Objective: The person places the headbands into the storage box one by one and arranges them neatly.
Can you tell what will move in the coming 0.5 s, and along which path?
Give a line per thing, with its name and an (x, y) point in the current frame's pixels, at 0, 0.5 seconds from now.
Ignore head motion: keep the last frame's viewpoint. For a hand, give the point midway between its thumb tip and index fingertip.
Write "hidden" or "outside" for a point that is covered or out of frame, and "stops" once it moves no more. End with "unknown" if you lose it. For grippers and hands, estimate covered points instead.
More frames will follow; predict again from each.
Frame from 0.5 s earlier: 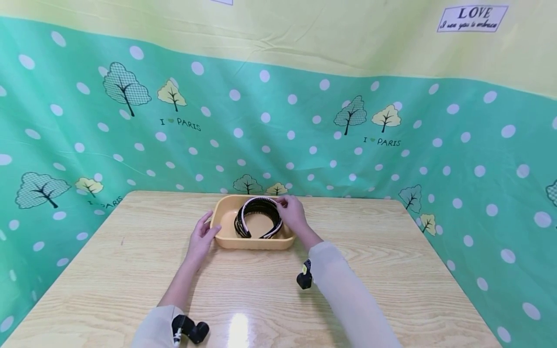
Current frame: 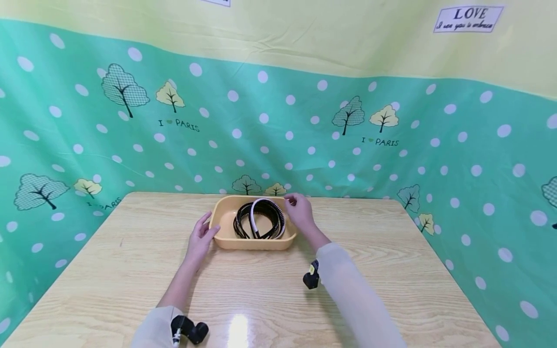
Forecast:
right hand: (281, 201) (296, 198)

